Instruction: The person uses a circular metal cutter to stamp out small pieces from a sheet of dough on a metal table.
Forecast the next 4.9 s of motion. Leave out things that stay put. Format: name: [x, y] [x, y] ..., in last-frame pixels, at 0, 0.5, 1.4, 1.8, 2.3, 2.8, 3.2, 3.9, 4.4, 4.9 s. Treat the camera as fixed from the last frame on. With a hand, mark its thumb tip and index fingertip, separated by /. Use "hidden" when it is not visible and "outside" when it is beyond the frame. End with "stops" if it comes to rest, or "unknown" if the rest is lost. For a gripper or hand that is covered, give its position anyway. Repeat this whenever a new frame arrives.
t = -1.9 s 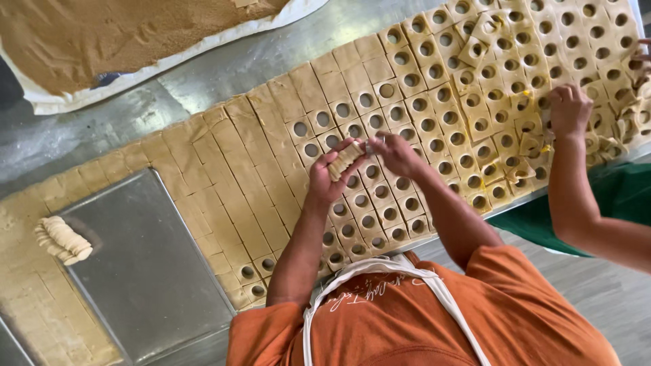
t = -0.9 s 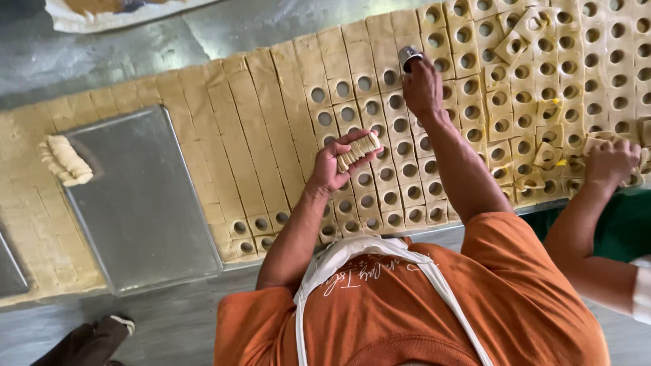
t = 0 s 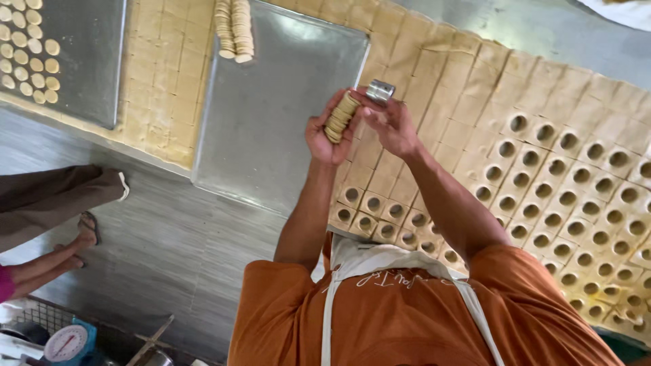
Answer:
round metal cutter: [379, 93] [465, 105] [498, 83] [487, 93] [496, 104] [507, 85] [513, 63] [502, 79] [524, 83] [512, 87]
stack of dough rounds: [342, 116] [194, 17] [239, 5] stops
left hand: [322, 113]/[344, 89] [253, 57]/[231, 23] [483, 103]/[493, 87] [483, 102]/[490, 95] [484, 94]/[491, 98] [458, 101]/[463, 103] [472, 100]/[475, 103] [462, 95]/[471, 97] [477, 95]/[485, 97] [491, 109]/[503, 89]
right hand: [364, 110]/[360, 91] [453, 97]/[471, 96] [484, 96]/[507, 64] [487, 91]/[498, 86] [513, 103]/[513, 97] [493, 92]/[495, 92] [501, 79]/[505, 76] [490, 92]/[494, 85] [518, 90]/[537, 68] [502, 99]/[523, 72]

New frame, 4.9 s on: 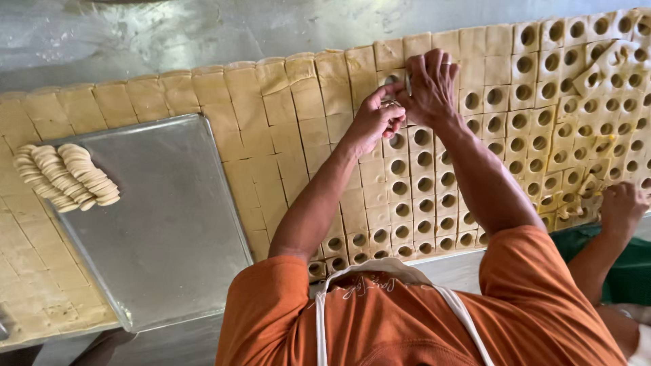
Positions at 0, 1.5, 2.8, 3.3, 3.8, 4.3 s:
round metal cutter: [410, 82] [426, 114] hidden [420, 96] [415, 136] [359, 201]
stack of dough rounds: hidden [404, 120] [396, 120] [413, 122] [393, 137] [349, 209]
left hand: [401, 112]/[403, 88] [411, 110]/[410, 116] [407, 118]/[404, 93] [423, 112]/[417, 85] [399, 120]/[406, 128] [341, 195]/[354, 189]
right hand: [406, 95]/[413, 67] [442, 109]/[441, 107] [415, 95]/[424, 73] [421, 86]/[426, 78] [428, 123]/[419, 131] [355, 206]/[363, 199]

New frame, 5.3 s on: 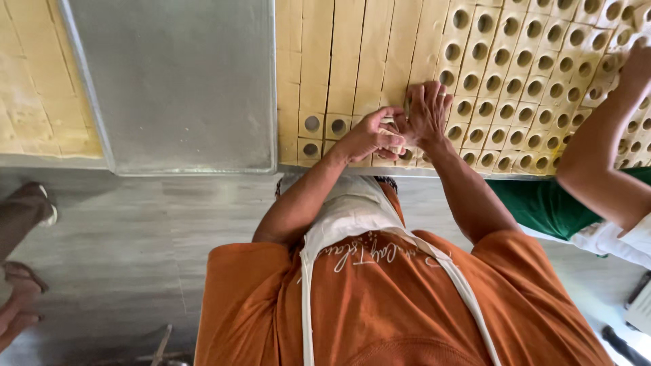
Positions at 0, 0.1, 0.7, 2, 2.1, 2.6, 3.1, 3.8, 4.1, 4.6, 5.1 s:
round metal cutter: [409, 104] [409, 99] [413, 90] [399, 117] [397, 116] [400, 120] [393, 104] [405, 86] [401, 84] [400, 93] [387, 100]
stack of dough rounds: [392, 138] [395, 135] [396, 121] [374, 120] [375, 121] [376, 116] [365, 112] [360, 117] [366, 123] [378, 127] [376, 121]
left hand: [401, 140]/[402, 112] [404, 133]/[405, 104] [407, 113]/[407, 93] [373, 113]/[377, 106] [370, 116]/[376, 107] [371, 110]/[383, 100] [369, 108]/[376, 96] [351, 105]/[365, 98] [357, 106]/[374, 106] [381, 112]/[395, 95] [379, 111]/[390, 95]
right hand: [402, 112]/[412, 94] [404, 109]/[414, 88] [421, 82]/[421, 102] [405, 107]/[410, 99] [403, 106]/[408, 99] [405, 105]/[403, 102] [391, 101]/[405, 89] [392, 93]/[404, 87] [400, 101]/[404, 80] [391, 104]/[402, 82] [388, 97]/[391, 86]

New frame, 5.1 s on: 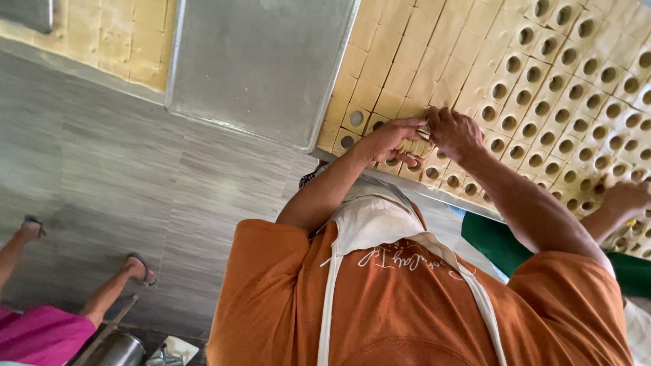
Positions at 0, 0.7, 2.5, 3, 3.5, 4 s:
round metal cutter: [426, 128] [431, 129] [447, 123] [449, 115] [451, 108] [453, 101]
stack of dough rounds: [409, 144] [398, 135] outside outside hidden hidden
left hand: [417, 137]/[430, 124] [397, 126]/[421, 117] unknown
right hand: [427, 126]/[434, 115] [447, 114]/[434, 133] [437, 132]/[456, 115] [431, 115]/[447, 96] [438, 117]/[449, 92] [458, 91]/[465, 105]

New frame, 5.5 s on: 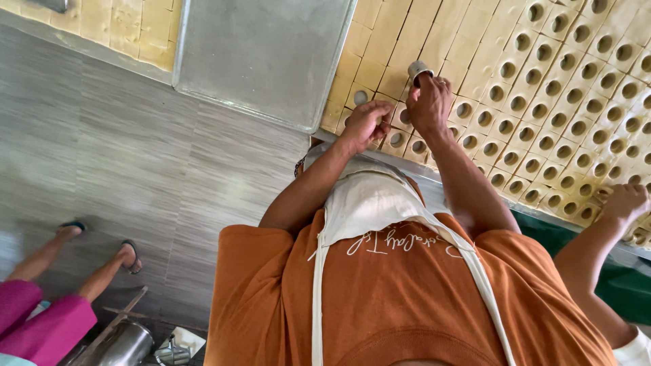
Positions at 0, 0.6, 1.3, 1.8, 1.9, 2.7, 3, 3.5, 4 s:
round metal cutter: [419, 72] [423, 60] [399, 91] [401, 101] [404, 102] [393, 108] [369, 111] [383, 97] [378, 97]
stack of dough rounds: hidden [397, 99] [368, 123] [370, 120] [370, 119] [373, 115] [372, 120] [369, 128] [366, 137]
left hand: [387, 106]/[391, 107] [393, 97]/[399, 89] [368, 115]/[380, 108] [386, 124]/[394, 107] [388, 125]/[398, 105] [377, 100]/[389, 103] [360, 99]/[370, 104] [362, 120]/[369, 116] [371, 129]/[374, 101]
right hand: [418, 87]/[420, 82] [409, 77]/[415, 77] [395, 102]/[401, 80] [393, 110]/[403, 90] [396, 111]/[406, 88] [404, 99]/[401, 108] [366, 115]/[379, 115] [382, 109]/[385, 86] [372, 110]/[377, 83]

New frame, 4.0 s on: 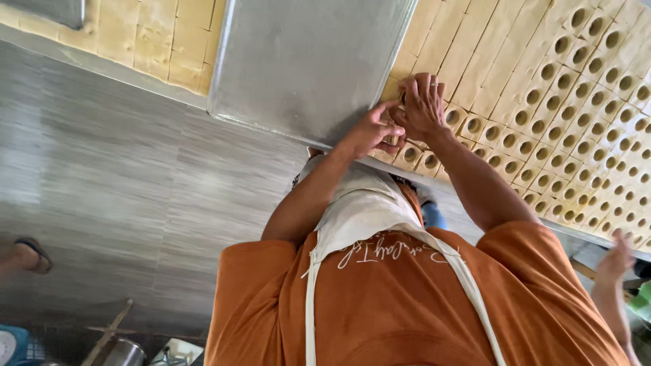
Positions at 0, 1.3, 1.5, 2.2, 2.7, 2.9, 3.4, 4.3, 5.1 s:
round metal cutter: [404, 98] [418, 103] [415, 109] [460, 94] [443, 96] [437, 96] [433, 97] [424, 99] [442, 67]
stack of dough rounds: [392, 136] [399, 116] [397, 113] [407, 107] [411, 120] [417, 116] [416, 118] [398, 105] [393, 102]
left hand: [401, 128]/[399, 102] [407, 116]/[408, 101] [401, 103]/[404, 103] [406, 104]/[415, 97] [425, 123]/[426, 101] [428, 123]/[431, 94] [424, 124]/[427, 100] [410, 101]/[411, 93] [386, 86]/[408, 85]
right hand: [397, 110]/[404, 84] [434, 92]/[414, 110] [430, 101]/[420, 109] [445, 96]/[454, 93] [433, 100]/[451, 82] [431, 101]/[446, 81] [428, 99]/[436, 92] [432, 100]/[438, 95] [438, 76]/[438, 72]

